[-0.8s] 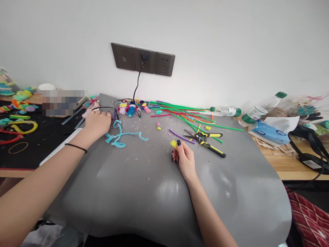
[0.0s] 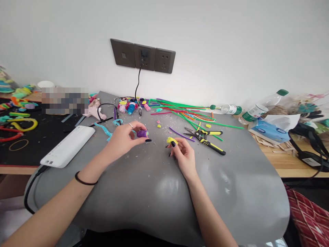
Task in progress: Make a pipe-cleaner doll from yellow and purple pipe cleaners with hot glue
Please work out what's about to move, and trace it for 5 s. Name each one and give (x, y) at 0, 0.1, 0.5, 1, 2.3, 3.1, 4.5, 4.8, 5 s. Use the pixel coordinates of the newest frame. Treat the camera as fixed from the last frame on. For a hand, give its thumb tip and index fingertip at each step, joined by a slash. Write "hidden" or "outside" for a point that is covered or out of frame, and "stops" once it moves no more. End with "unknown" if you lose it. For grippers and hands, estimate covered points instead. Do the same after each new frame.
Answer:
yellow pipe-cleaner bundle: (171, 141) (170, 142) (170, 144) (170, 145) (180, 137) (166, 110) (162, 126) (165, 135) (163, 136)
purple pipe-cleaner coil: (142, 134) (148, 137) (161, 142) (162, 142) (158, 135) (154, 125) stops
pink hot glue gun: (94, 108) (94, 108) (94, 108) (94, 108) (94, 108) (94, 108) (57, 77) (69, 45) (160, 95)
left hand: (149, 136)/(145, 131) (156, 140)/(153, 135) (162, 145)/(165, 140) (164, 144)/(165, 143) (159, 139)/(162, 135) (150, 124)/(152, 119) (73, 91)/(59, 88) (103, 90)/(85, 67) (143, 109)/(146, 95)
right hand: (172, 142)/(171, 143) (170, 144)/(170, 141) (169, 146)/(169, 142) (169, 145)/(169, 145) (183, 138)/(182, 135) (164, 111)/(168, 109) (163, 129)/(163, 125) (162, 133)/(160, 131) (159, 118)/(158, 111)

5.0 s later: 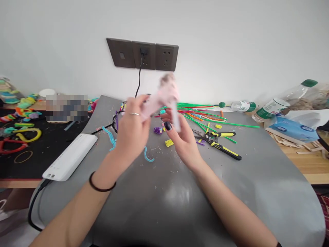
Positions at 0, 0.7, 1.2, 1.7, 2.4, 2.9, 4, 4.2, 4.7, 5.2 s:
purple pipe-cleaner coil: (158, 130) (159, 129) (152, 139) (142, 136) stops
pink hot glue gun: (163, 97) (204, 98) (183, 106) (170, 120) (166, 122) (164, 122) (163, 119) stops
left hand: (145, 114)/(148, 98) (156, 133)/(162, 125) (152, 142)/(151, 133) (145, 140)/(139, 133) stops
right hand: (164, 124)/(162, 116) (193, 90)/(186, 87) (169, 116)/(172, 113) (174, 130)/(172, 124) (173, 129)/(170, 125) (172, 129)/(170, 126) (172, 125)/(165, 117) (172, 126)/(165, 116) (174, 126)/(165, 114) (175, 125)/(164, 110)

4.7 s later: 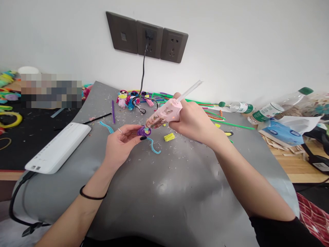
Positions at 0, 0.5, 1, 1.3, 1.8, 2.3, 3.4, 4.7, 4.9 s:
pink hot glue gun: (167, 113) (168, 112) (169, 112) (169, 112) (169, 112) (169, 113) (166, 113) (167, 107) (167, 105)
right hand: (177, 122)/(168, 109) (178, 121)/(168, 105) (178, 122)/(167, 103) (178, 122)/(167, 103) (179, 122)/(170, 108) (179, 124)/(171, 112) (178, 124)/(171, 116) (169, 119)/(167, 103) (170, 116)/(168, 101)

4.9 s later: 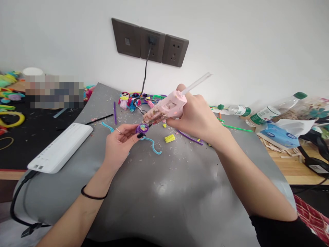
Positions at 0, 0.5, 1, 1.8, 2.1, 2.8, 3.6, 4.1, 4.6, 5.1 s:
pink hot glue gun: (169, 107) (166, 97) (163, 104) (162, 105) (161, 105) (161, 105) (163, 104) (164, 104) (162, 105) (161, 105)
right hand: (172, 118)/(170, 103) (172, 110)/(174, 100) (171, 111)/(170, 104) (173, 112)/(169, 102) (173, 111)/(169, 102) (173, 111)/(169, 101) (179, 110)/(173, 105) (180, 109)/(174, 106) (178, 108)/(173, 106) (178, 108)/(172, 105)

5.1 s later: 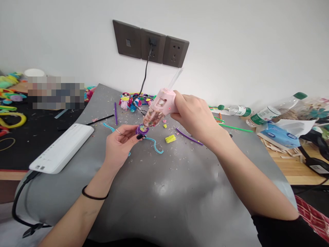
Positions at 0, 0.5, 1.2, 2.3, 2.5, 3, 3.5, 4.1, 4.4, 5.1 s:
pink hot glue gun: (161, 106) (163, 105) (161, 106) (161, 106) (162, 105) (161, 105) (161, 104) (161, 105) (162, 105) (173, 93)
right hand: (178, 108)/(172, 105) (178, 108)/(173, 106) (178, 109)/(171, 105) (179, 110)/(173, 107) (179, 109)/(173, 106) (178, 107)/(172, 105) (176, 108)/(170, 102) (177, 108)/(171, 101) (179, 108)/(172, 102) (178, 104)/(176, 93)

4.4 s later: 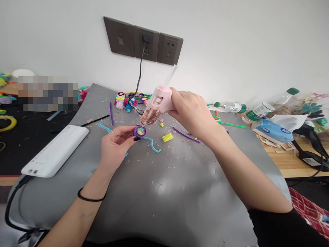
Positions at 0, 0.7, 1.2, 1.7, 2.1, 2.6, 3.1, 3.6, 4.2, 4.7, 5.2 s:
yellow pipe-cleaner bundle: (167, 137) (167, 137) (167, 137) (167, 137) (167, 137) (167, 137) (172, 135) (179, 147) (175, 148) (175, 149) (173, 150)
purple pipe-cleaner coil: (139, 132) (140, 132) (140, 131) (140, 130) (138, 130) (138, 130) (145, 135) (156, 146) (158, 146) (159, 148) (160, 148)
pink hot glue gun: (157, 104) (167, 91) (200, 63) (184, 86) (175, 98) (178, 104) stops
left hand: (140, 136)/(135, 128) (141, 136)/(136, 129) (141, 135)/(136, 129) (140, 135)/(135, 129) (139, 135)/(133, 129) (139, 135)/(134, 128) (146, 138)/(143, 132) (153, 149)/(154, 141) (154, 148)/(157, 142) (157, 149)/(159, 143) (159, 148)/(162, 144)
right hand: (174, 107)/(168, 100) (174, 102)/(171, 91) (186, 76)/(192, 73) unknown

